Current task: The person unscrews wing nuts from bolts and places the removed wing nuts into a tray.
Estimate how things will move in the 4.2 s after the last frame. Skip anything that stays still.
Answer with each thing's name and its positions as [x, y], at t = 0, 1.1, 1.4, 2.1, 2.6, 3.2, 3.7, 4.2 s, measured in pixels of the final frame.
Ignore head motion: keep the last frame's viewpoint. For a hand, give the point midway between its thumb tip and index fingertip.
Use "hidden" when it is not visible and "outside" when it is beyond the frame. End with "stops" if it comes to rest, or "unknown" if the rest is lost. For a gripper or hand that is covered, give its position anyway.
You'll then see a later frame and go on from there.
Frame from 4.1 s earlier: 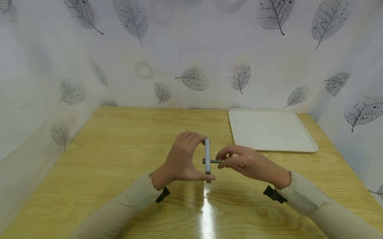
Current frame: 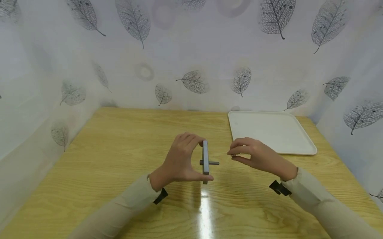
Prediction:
brass wing nut: [233, 154] [266, 133] [275, 131] [286, 137] [286, 137] [285, 137] hidden hidden
right hand: [229, 159] [264, 135] [272, 133] [283, 138] [284, 139] [282, 137] [278, 132] [253, 136]

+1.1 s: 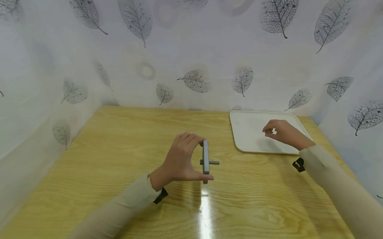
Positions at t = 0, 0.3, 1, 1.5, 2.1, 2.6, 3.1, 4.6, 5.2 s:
brass wing nut: [267, 133] [277, 131] [287, 137] [287, 137] [287, 137] hidden hidden [289, 137] [289, 137]
square metal plate with bolt: [206, 162] [206, 163] [210, 166] [211, 165] [210, 164] [208, 163] [206, 162] [206, 155] [206, 152]
left hand: [210, 161] [210, 162] [214, 165] [214, 165] [214, 163] [212, 162] [211, 160] [210, 154] [208, 151]
right hand: [265, 135] [274, 133] [285, 138] [286, 139] [284, 137] [280, 132] [255, 136] [203, 161] [207, 158]

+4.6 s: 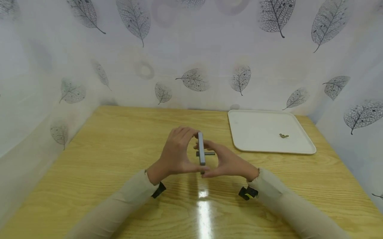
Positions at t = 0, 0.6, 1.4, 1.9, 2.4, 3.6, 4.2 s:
square metal plate with bolt: [202, 153] [202, 149] [200, 147] [198, 147] [192, 141] [191, 129] [191, 129]
left hand: [205, 152] [203, 148] [196, 143] [193, 144] [187, 138] [188, 129] [185, 130]
right hand: [198, 158] [202, 155] [207, 151] [206, 149] [199, 142] [197, 131] [196, 131]

